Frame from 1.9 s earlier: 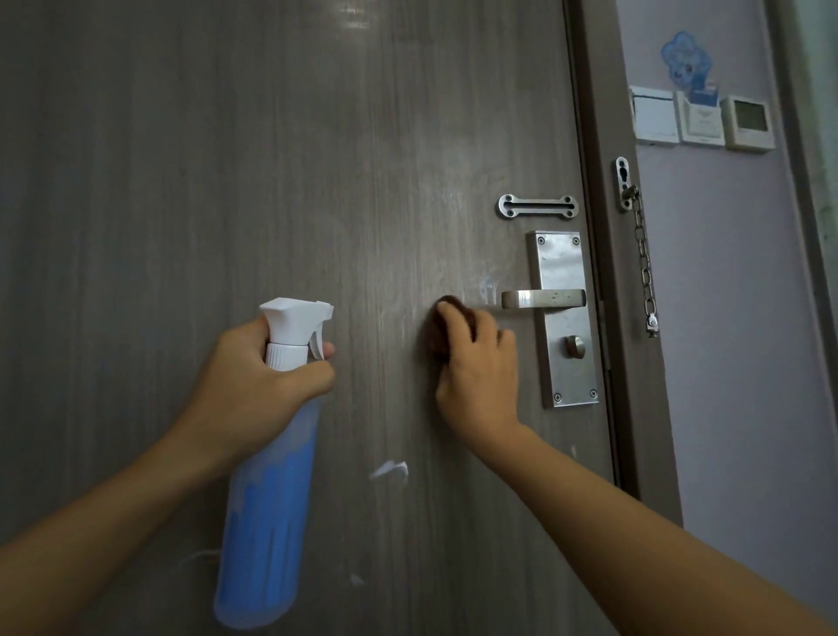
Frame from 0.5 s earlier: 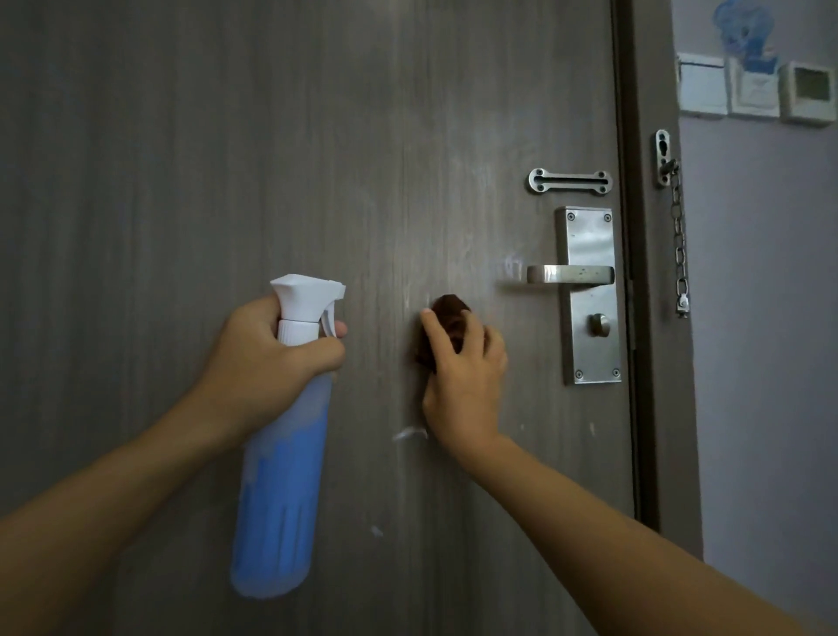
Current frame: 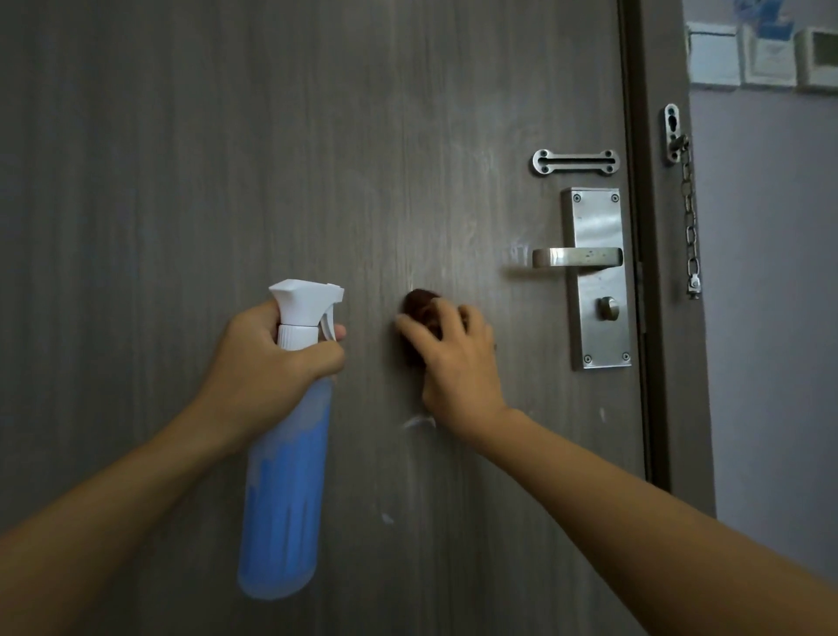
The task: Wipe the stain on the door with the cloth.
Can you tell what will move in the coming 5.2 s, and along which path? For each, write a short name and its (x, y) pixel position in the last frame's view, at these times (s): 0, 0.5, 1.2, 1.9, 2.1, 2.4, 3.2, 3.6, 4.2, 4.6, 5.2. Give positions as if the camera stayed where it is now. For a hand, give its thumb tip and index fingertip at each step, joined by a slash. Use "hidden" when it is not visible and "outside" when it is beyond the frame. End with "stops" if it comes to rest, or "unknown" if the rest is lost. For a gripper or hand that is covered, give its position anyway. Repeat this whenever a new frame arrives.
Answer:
spray bottle with blue liquid: (291, 442) (390, 485) (559, 547) (547, 535) (537, 536) (528, 531) (514, 539) (486, 552) (481, 567) (476, 555) (456, 568)
dark brown cloth: (422, 323) (583, 409) (691, 432) (624, 421) (594, 424) (631, 415) (567, 418) (617, 421) (609, 436) (598, 429) (598, 434)
left hand: (336, 358)/(343, 334) (428, 411)/(437, 385) (606, 485)/(593, 467) (580, 492)/(581, 467) (576, 485)/(575, 459) (560, 482)/(558, 455) (543, 481)/(546, 465) (517, 497)/(516, 470) (510, 511)/(511, 479) (506, 501)/(506, 466) (486, 510)/(489, 474)
right hand: (430, 374)/(404, 321) (564, 426)/(602, 363) (675, 450)/(712, 395) (616, 452)/(644, 398) (589, 458)/(612, 405) (627, 445)/(645, 393) (572, 454)/(579, 391) (609, 444)/(635, 393) (601, 453)/(630, 403) (589, 450)/(615, 398) (590, 448)/(624, 402)

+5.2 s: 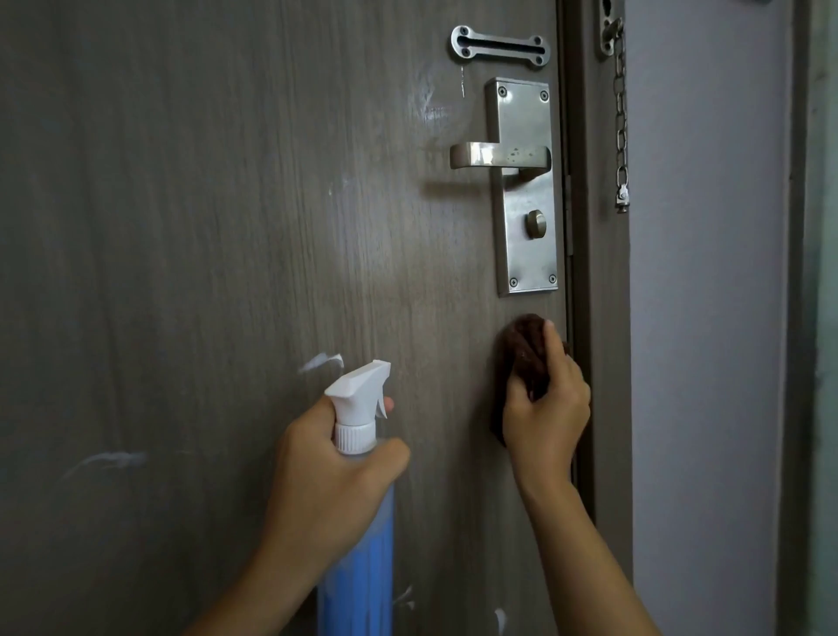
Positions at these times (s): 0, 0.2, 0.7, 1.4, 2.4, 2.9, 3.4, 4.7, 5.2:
spray bottle with blue liquid: (357, 522) (357, 524) (340, 524) (352, 532) (344, 530) (299, 541) (279, 547) (188, 568) (197, 541)
dark brown cloth: (524, 363) (449, 367) (495, 358) (417, 376) (476, 367) (397, 390) (418, 380) (379, 353) (389, 361)
left hand: (395, 451)/(399, 411) (394, 455)/(398, 417) (378, 460)/(383, 425) (391, 459)/(396, 414) (379, 457)/(385, 417) (334, 465)/(332, 422) (326, 463)/(315, 426) (245, 466)/(235, 425) (247, 445)/(240, 403)
right hand: (516, 378)/(550, 327) (455, 405)/(463, 336) (483, 392)/(510, 329) (428, 417)/(428, 341) (472, 381)/(501, 320) (395, 415)/(409, 343) (417, 409)/(430, 342) (384, 364)/(388, 300) (397, 382)/(389, 314)

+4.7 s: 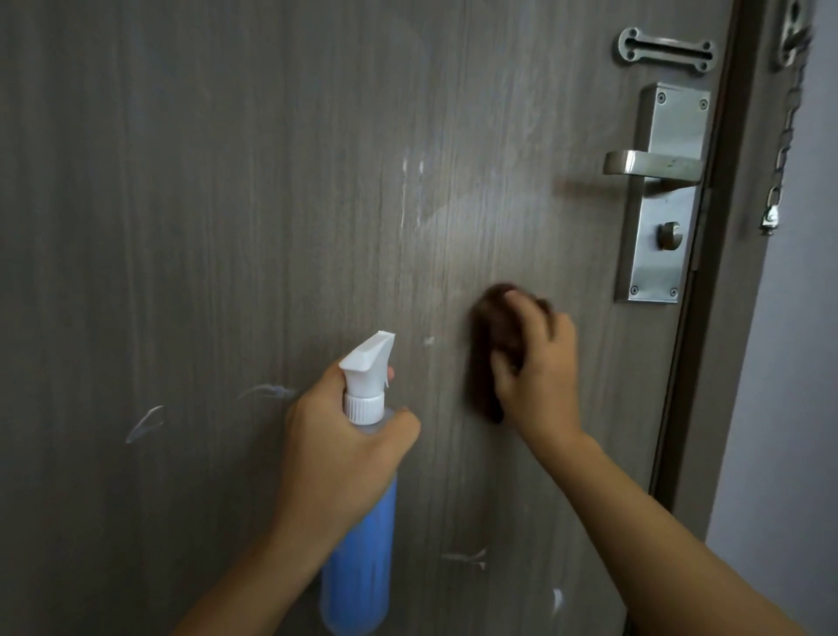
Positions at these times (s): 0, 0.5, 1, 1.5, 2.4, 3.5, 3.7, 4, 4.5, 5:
spray bottle with blue liquid: (363, 488) (374, 469) (378, 474) (376, 482) (365, 488) (349, 475) (327, 473) (302, 484) (307, 456) (224, 507)
dark brown cloth: (499, 338) (506, 347) (479, 316) (484, 312) (489, 311) (468, 309) (453, 305) (483, 320) (475, 327) (437, 304)
left hand: (404, 417)/(399, 382) (412, 400)/(405, 365) (413, 404)/(404, 373) (414, 414)/(399, 380) (405, 419)/(392, 387) (381, 399)/(369, 373) (360, 401)/(351, 377) (344, 413)/(343, 385) (353, 384)/(359, 359) (276, 412)/(271, 380)
right hand: (499, 350)/(518, 292) (507, 367)/(515, 305) (478, 347)/(483, 281) (484, 346)/(483, 278) (481, 343)/(489, 277) (462, 334)/(474, 269) (453, 327)/(455, 267) (484, 338)/(487, 278) (478, 362)/(477, 296) (435, 338)/(438, 272)

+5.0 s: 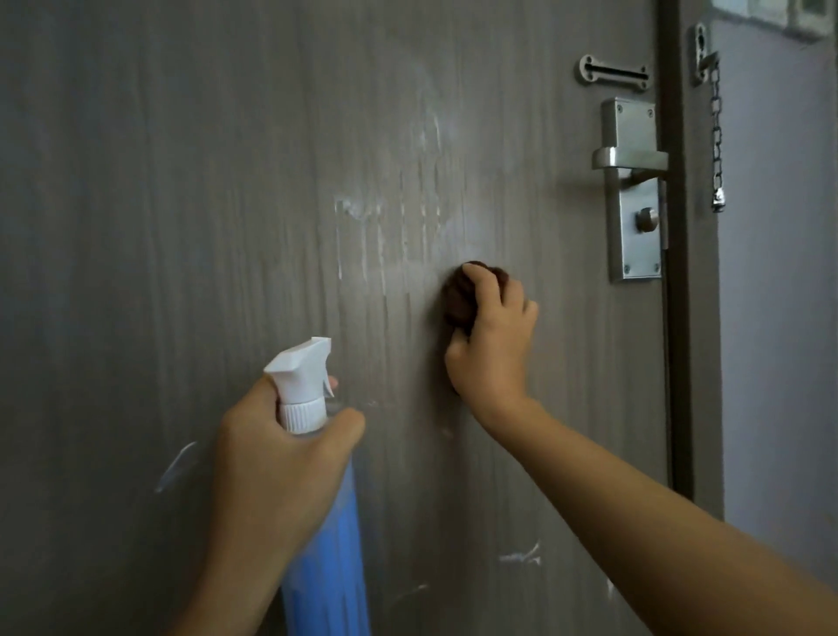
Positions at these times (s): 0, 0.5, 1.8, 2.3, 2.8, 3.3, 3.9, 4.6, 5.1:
spray bottle with blue liquid: (318, 518) (283, 514) (437, 633) outside outside outside outside outside (345, 634)
dark brown cloth: (466, 299) (416, 281) (546, 475) (522, 473) (441, 453) (430, 465) (443, 467) (447, 405) (463, 403)
left hand: (355, 410)/(340, 381) (320, 393)/(306, 387) (467, 531)/(453, 512) (417, 543)/(402, 519) (387, 547)/(378, 523) (378, 540)/(369, 520) (373, 550)/(357, 522) (355, 562)/(346, 523) (379, 547)/(370, 528)
right hand: (468, 332)/(465, 268) (424, 317)/(407, 255) (539, 477)/(566, 420) (516, 474)/(538, 421) (433, 480)/(439, 421) (432, 484)/(420, 426) (448, 483)/(427, 424) (439, 443)/(443, 377) (437, 417)/(474, 366)

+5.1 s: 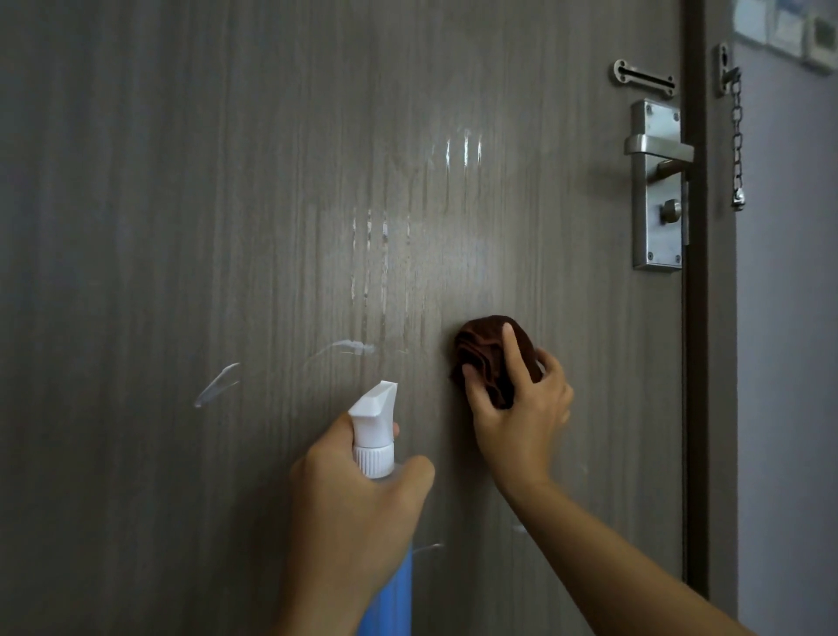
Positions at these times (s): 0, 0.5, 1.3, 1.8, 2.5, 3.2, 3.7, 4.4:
spray bottle with blue liquid: (380, 540) (369, 540) (358, 533) (336, 543) (332, 547) (330, 529) (291, 528) (230, 532)
dark brown cloth: (492, 358) (515, 337) (508, 336) (477, 341) (408, 358) (440, 279) (439, 279) (398, 270)
left hand: (415, 466)/(409, 444) (413, 459)/(399, 437) (402, 460)/(392, 439) (380, 458)/(365, 438) (369, 462)/(352, 445) (368, 450)/(347, 431) (330, 447)/(302, 437) (271, 445)/(231, 415)
right hand: (467, 369)/(504, 324) (502, 365)/(526, 305) (496, 343)/(511, 312) (460, 349)/(480, 320) (409, 373)/(398, 338) (432, 294)/(441, 258) (429, 295)/(440, 259) (386, 286)/(396, 253)

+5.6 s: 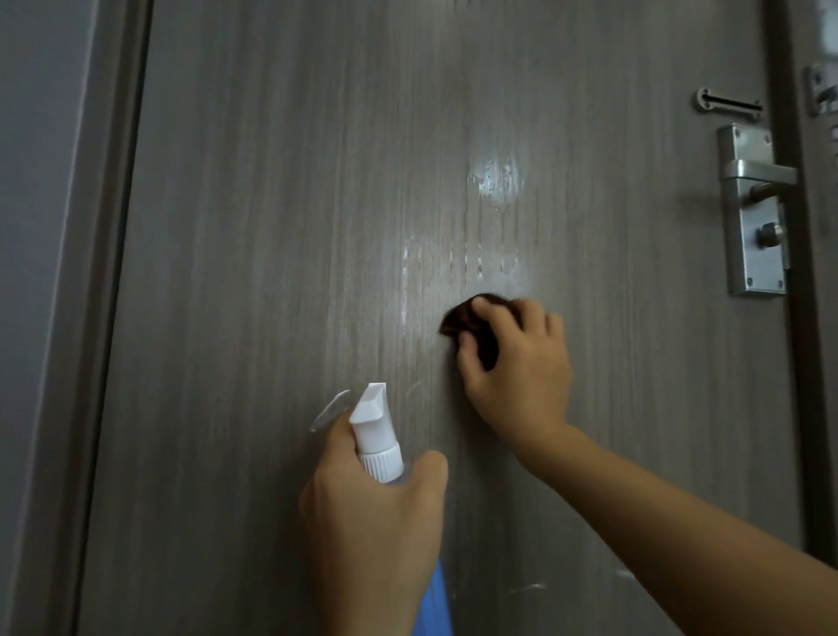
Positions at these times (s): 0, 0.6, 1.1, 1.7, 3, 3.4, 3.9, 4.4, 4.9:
spray bottle with blue liquid: (398, 540) (393, 510) (397, 531) (372, 531) (260, 571) (273, 572) (286, 559) (240, 586) (268, 555)
dark brown cloth: (477, 327) (486, 262) (473, 341) (451, 324) (368, 319) (344, 344) (329, 371) (358, 303) (359, 304)
left hand: (436, 461)/(404, 422) (431, 475)/(404, 440) (425, 464)/(399, 441) (400, 444)/(371, 425) (297, 454)/(266, 446) (301, 463)/(274, 451) (315, 453)/(285, 428) (266, 463)/(244, 442) (287, 442)/(279, 426)
right hand: (465, 336)/(479, 307) (478, 259)/(496, 239) (466, 352)/(466, 314) (446, 334)/(444, 295) (360, 330)/(368, 294) (342, 361)/(341, 324) (328, 384)/(323, 350) (362, 318)/(376, 295) (362, 318)/(379, 301)

